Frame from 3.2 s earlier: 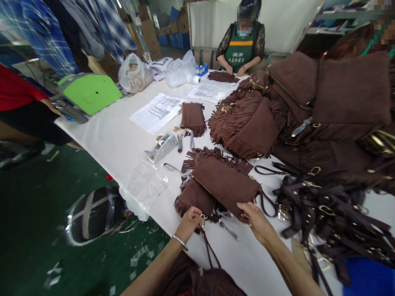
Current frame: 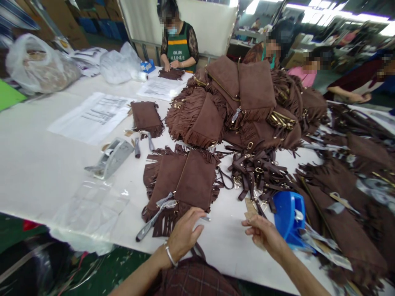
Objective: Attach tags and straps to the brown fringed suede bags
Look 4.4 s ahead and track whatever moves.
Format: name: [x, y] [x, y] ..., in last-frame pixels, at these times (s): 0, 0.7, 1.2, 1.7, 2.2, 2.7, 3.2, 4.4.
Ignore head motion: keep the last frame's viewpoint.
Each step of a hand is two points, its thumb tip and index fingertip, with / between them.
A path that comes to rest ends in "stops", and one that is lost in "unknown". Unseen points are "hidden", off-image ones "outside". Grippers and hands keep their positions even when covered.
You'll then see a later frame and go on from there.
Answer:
brown paper tag with string: [251, 211] [187, 244] [180, 239] [177, 239] [182, 240] hidden hidden hidden
left hand: [201, 226]/[208, 216] [200, 230]/[205, 223] [193, 224]/[194, 212] [190, 227]/[191, 216] [184, 217]/[181, 237] [183, 217]/[181, 235] [177, 205]/[172, 201] [177, 205]/[179, 207]
right hand: [247, 219]/[250, 225] [222, 217]/[223, 219] [199, 227]/[194, 219] [192, 223]/[195, 231] [187, 230]/[191, 237] [183, 227]/[187, 232] [186, 213]/[186, 219] [185, 202]/[186, 207]

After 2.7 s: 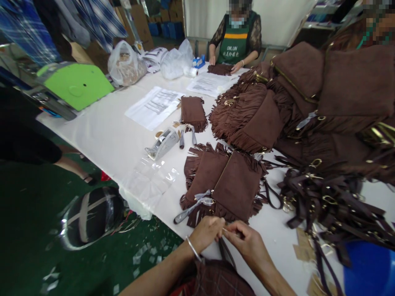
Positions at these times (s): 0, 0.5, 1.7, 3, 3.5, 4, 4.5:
left hand: [224, 219]/[220, 236] [216, 204]/[211, 198] [215, 204]/[216, 206] [207, 203]/[209, 203] [212, 205]/[211, 201] [211, 208]/[212, 208] [211, 215]/[209, 215]
right hand: [224, 230]/[227, 237] [228, 217]/[228, 223] [226, 205]/[225, 210] [216, 202]/[217, 204] [216, 202]/[219, 205] [217, 202]/[218, 205] [227, 213]/[224, 209]

